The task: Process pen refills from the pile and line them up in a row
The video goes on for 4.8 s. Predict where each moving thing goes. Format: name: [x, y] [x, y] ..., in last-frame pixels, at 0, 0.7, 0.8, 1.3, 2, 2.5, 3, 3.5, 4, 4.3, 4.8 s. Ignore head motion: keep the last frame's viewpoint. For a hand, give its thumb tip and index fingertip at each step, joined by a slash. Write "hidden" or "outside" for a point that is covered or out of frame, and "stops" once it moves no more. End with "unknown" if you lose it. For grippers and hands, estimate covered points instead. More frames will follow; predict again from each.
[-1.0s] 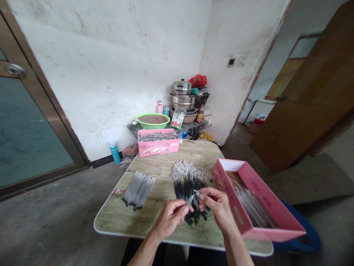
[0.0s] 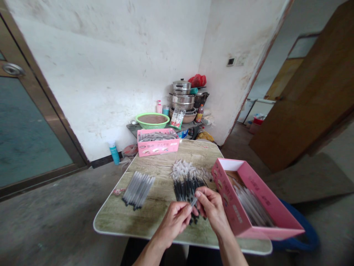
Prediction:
translucent gel pen: [189, 208] [190, 207] [188, 202] [152, 189] [149, 191] stops
translucent gel pen: hidden hidden hidden hidden hidden hidden [219, 179] [177, 197] stops
small clear pen tip: [196, 199] [196, 198] [196, 190] [157, 178] hidden hidden hidden hidden hidden hidden hidden
left hand: [192, 205]/[197, 215] [192, 204]/[196, 215] [189, 200]/[193, 207] [154, 188]/[154, 188] [157, 188]/[158, 182] [172, 197]/[175, 193] [175, 194]/[178, 191] [176, 194]/[178, 196] stops
right hand: [197, 192]/[197, 199] [198, 191]/[195, 199] [205, 187]/[197, 187] [207, 200]/[202, 200] [256, 203]/[255, 203] [257, 207]/[250, 205] [223, 191]/[222, 193] [201, 198]/[198, 201] [200, 195]/[200, 198] [207, 191]/[206, 190] [204, 190]/[203, 190]

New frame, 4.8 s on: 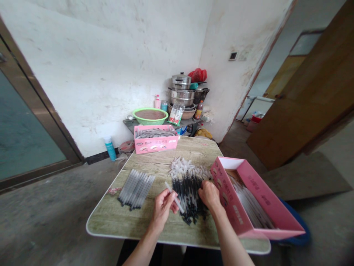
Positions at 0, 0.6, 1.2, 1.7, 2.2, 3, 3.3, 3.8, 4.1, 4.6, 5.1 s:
translucent gel pen: [175, 197] [170, 193] [163, 191] [171, 194] stops
black ink refill: hidden hidden hidden hidden [191, 200] [183, 202] [177, 199] hidden hidden hidden hidden
left hand: [175, 194]/[176, 196] [169, 190]/[172, 191] [162, 188]/[165, 188] [171, 192]/[173, 192] [169, 190]/[172, 190] [167, 188]/[169, 189] [168, 190]/[171, 190] [171, 191]/[172, 191] stops
right hand: [203, 189]/[202, 190] [201, 185]/[201, 186] [194, 220]/[190, 222] [188, 213]/[185, 215] [196, 188]/[195, 196] [187, 202]/[187, 196] [184, 207]/[182, 206] [183, 206]/[183, 208] [184, 207]/[182, 206] [185, 203]/[183, 210] [186, 202]/[183, 212]

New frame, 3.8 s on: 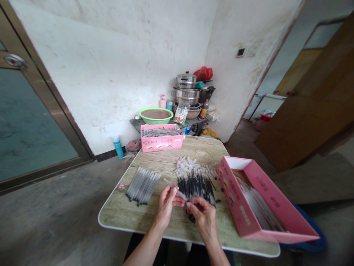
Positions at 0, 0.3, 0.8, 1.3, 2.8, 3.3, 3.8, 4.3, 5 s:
right hand: [189, 204]/[188, 206] [190, 205]/[188, 204] [191, 201]/[188, 208] [192, 200]/[189, 210] [190, 200]/[189, 204] [191, 199]/[190, 211] [191, 201]/[190, 212] [202, 197]/[201, 206] [201, 177]/[200, 179]

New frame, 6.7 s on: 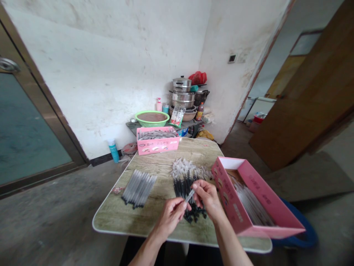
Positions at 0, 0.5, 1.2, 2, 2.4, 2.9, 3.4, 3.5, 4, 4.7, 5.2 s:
translucent gel pen: [185, 202] [188, 205] [140, 186] hidden hidden hidden hidden hidden hidden hidden hidden
translucent gel pen: hidden hidden hidden hidden hidden hidden hidden hidden hidden [217, 182] [208, 186]
black ink refill: hidden hidden hidden hidden hidden [190, 197] [178, 192] [178, 192] [179, 192] [191, 203] [194, 202]
left hand: [187, 202]/[190, 210] [191, 205]/[191, 215] [144, 182]/[145, 179] [160, 185]/[162, 179] [185, 197]/[188, 191] [184, 193]/[184, 188] [183, 194]/[182, 191] [183, 194]/[183, 191] [183, 195]/[183, 191] [191, 206]/[194, 208] [190, 204]/[194, 206]
right hand: [195, 185]/[194, 190] [195, 189]/[195, 196] [202, 194]/[198, 195] [202, 201]/[202, 201] [199, 198]/[200, 201] [194, 202]/[193, 206] [241, 189]/[241, 190] [248, 194]/[247, 193] [243, 203]/[244, 206] [224, 176]/[223, 180] [214, 179]/[214, 184]

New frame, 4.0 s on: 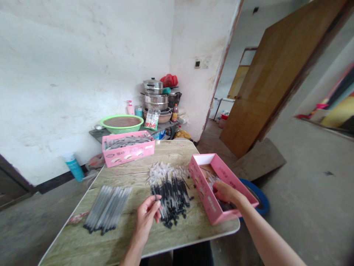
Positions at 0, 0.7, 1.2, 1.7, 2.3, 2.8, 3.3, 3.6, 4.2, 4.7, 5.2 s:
translucent gel pen: hidden [189, 181] [182, 187] [164, 205] [154, 204] [148, 203] [149, 204] [150, 203] [152, 205] stops
black ink refill: [155, 199] [167, 209] [170, 206] hidden hidden hidden hidden hidden hidden hidden hidden
left hand: [160, 201]/[160, 198] [167, 212]/[171, 212] [166, 210]/[171, 211] [146, 200]/[161, 192] [154, 197]/[157, 191] [148, 198]/[147, 190] [148, 199]/[142, 188] [148, 198]/[146, 189] [152, 199]/[150, 191] [151, 202]/[149, 193] [152, 203]/[149, 195]
right hand: [216, 193]/[217, 196] [194, 174]/[195, 177] [187, 178]/[187, 183] [168, 196]/[169, 202] [172, 194]/[173, 201] [175, 219]/[169, 217] [171, 207]/[173, 211] [167, 210]/[168, 214] [166, 214]/[164, 217] [168, 214]/[168, 216] [169, 215]/[169, 218]

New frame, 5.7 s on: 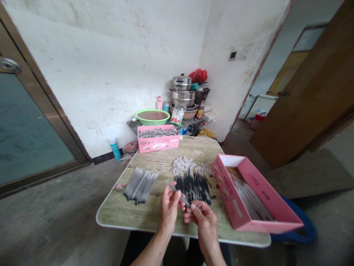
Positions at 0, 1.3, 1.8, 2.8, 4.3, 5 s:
translucent gel pen: [179, 195] [178, 195] [179, 195] [174, 191] [187, 199] [192, 203]
small clear pen tip: hidden hidden hidden hidden [195, 185] [198, 191]
left hand: [179, 191]/[176, 184] [179, 191]/[176, 186] [179, 191]/[176, 185] [174, 186]/[173, 180] [188, 198]/[192, 196] [193, 202]/[195, 208]
right hand: [193, 204]/[192, 206] [192, 204]/[190, 211] [193, 201]/[189, 211] [196, 167]/[198, 164] [196, 181]/[195, 182] [200, 185]/[197, 192]

